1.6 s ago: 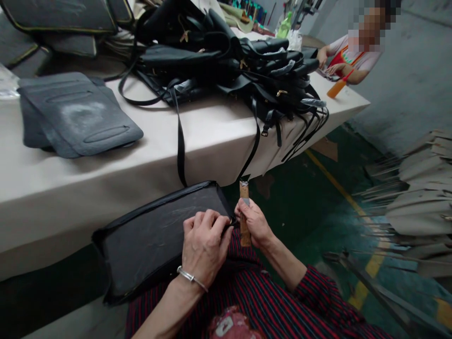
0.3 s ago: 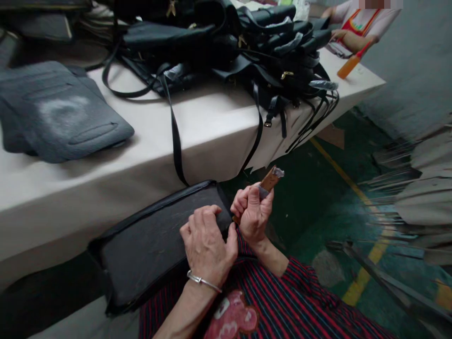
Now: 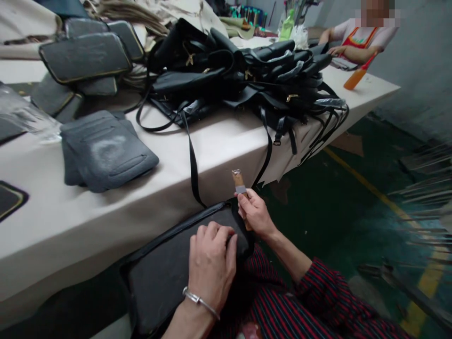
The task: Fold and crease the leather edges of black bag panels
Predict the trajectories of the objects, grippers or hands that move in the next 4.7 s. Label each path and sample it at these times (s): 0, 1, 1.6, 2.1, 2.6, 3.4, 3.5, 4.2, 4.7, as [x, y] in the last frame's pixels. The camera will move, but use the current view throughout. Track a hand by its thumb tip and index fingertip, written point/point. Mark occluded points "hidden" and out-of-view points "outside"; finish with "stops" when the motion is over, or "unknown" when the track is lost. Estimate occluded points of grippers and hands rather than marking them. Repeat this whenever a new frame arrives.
wooden-handled creasing tool: [270, 202] [247, 171] [128, 230] [107, 280] [127, 287] [59, 260] [51, 257] outside outside
black bag with dark rectangular base: [180, 268] [181, 265] [200, 253] [197, 258] [208, 260] [201, 254] [189, 261] [194, 254] [194, 254]
left hand: [233, 234]/[234, 230] [218, 221]/[223, 204] [121, 271]/[99, 269] [97, 286]/[98, 285] [118, 295]/[120, 295] [114, 270]/[126, 258] [112, 277]/[126, 260] outside/[124, 329] outside/[125, 331]

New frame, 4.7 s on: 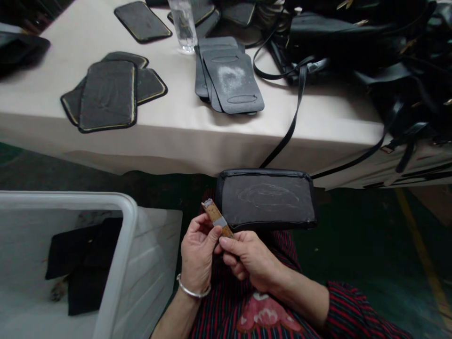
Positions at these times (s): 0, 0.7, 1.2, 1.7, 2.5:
wooden-handled creasing tool: [220, 222] [250, 222] [247, 223] [246, 224] [369, 255]
left hand: [220, 227]/[211, 217] [224, 226]/[222, 223] [226, 222]/[218, 216] [219, 220]/[213, 211] [236, 226]/[222, 205]
right hand: [219, 239]/[221, 254] [232, 225]/[234, 243] [234, 221]/[232, 246] [228, 226]/[232, 244] [327, 239]/[317, 234]

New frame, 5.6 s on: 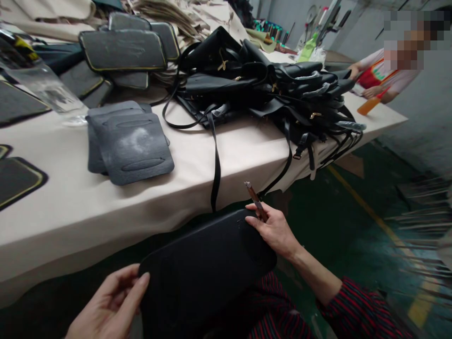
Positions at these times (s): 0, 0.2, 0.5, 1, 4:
black leather base panel: [206, 268] [211, 271] [220, 265] [223, 262] [213, 261]

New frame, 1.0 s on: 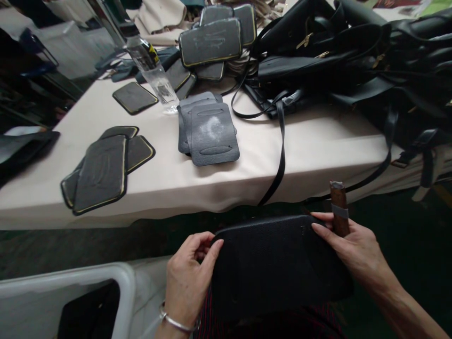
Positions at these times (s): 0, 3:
right hand: [314, 225]/[314, 217] [331, 230]/[315, 219]

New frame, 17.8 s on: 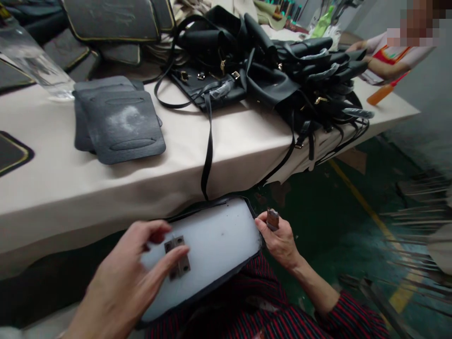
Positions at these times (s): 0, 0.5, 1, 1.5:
wooden-handled creasing tool: [273, 221] [275, 216] [277, 230] [280, 247]
black bag with white hinged insert: [205, 254] [208, 244] [203, 258] [201, 257]
left hand: [198, 236]/[188, 218] [247, 191]/[246, 193] [246, 196]/[246, 198] [239, 196]/[246, 196]
right hand: [258, 222]/[258, 226] [260, 216]/[259, 220] [260, 233]/[259, 228] [265, 242]/[264, 239]

